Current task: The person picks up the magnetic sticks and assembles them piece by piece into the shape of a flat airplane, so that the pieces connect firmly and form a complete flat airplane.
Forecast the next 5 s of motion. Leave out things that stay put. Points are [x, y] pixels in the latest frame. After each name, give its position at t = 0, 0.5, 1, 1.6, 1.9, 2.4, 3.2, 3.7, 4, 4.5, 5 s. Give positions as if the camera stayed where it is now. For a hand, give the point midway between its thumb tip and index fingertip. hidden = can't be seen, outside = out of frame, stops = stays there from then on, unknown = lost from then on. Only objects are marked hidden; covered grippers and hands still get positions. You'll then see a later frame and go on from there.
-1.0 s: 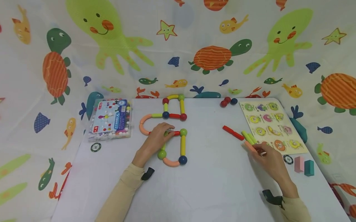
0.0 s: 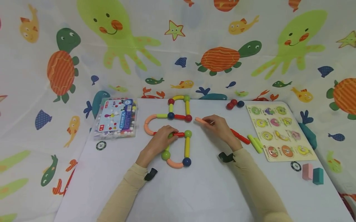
long lime green magnetic stick: [254, 144] [254, 144] [254, 144] [254, 144] [255, 144] [253, 141] [254, 135] [218, 129] [203, 133] [199, 134] [199, 133]
right hand: [200, 123] [197, 123] [197, 123] [238, 122] [254, 136] [251, 143] [250, 136] [215, 129] [199, 134] [195, 134] [195, 134]

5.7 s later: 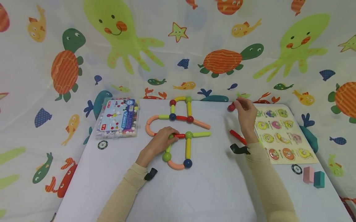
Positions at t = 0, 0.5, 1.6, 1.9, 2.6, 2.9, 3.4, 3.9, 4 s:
red magnetic ball: [231, 108] [230, 107] [217, 126] [214, 130] stops
left hand: [176, 138] [176, 138] [176, 137] [176, 137] [187, 133] [196, 135] [197, 135] [200, 131] [201, 128]
right hand: [234, 99] [229, 104] [215, 126] [211, 129] [211, 128] [211, 128] [209, 129] stops

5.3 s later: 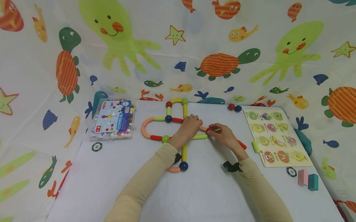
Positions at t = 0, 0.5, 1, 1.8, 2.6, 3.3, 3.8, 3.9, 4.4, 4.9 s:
short red magnetic stick: [243, 145] [243, 145] [243, 145] [243, 145] [243, 141] [247, 133] [225, 129] [223, 132] [216, 136] [216, 137]
left hand: [198, 127] [198, 136] [197, 135] [190, 131] [172, 138] [169, 137] stops
right hand: [206, 129] [206, 129] [206, 129] [223, 120] [234, 142] [243, 129] [221, 129] [218, 132] [211, 137] [213, 135]

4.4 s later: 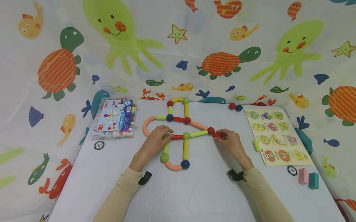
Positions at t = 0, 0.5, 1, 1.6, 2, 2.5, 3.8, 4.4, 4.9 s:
short red magnetic stick: [233, 136] [233, 136] [233, 136] [234, 134] [226, 126] [219, 129] stops
right hand: [213, 136] [214, 135] [235, 125] [231, 135] [223, 128] [215, 130] [240, 104] [238, 107] [237, 109]

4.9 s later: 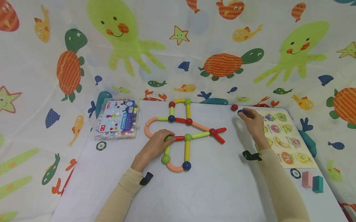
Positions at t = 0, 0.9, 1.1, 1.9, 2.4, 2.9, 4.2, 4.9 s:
dark blue magnetic ball: [241, 112] [229, 128] stops
red magnetic ball: [234, 107] [234, 107] [234, 107] [234, 107] [235, 108] [235, 108] [233, 136] [229, 143]
right hand: [240, 110] [226, 127] [226, 128] [239, 102] [233, 104] [232, 108] [231, 136] [226, 143]

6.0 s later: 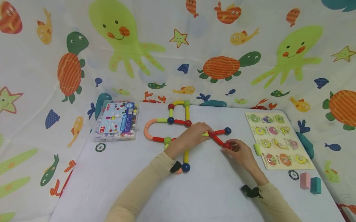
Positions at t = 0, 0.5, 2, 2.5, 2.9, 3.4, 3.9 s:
short lime green magnetic stick: [258, 149] [258, 149] [249, 144] [230, 134] [228, 135] stops
left hand: [208, 136] [220, 144] [200, 136] [216, 140] [220, 145] [223, 146] [224, 145]
right hand: [222, 146] [222, 146] [248, 145] [228, 135] [226, 137] stops

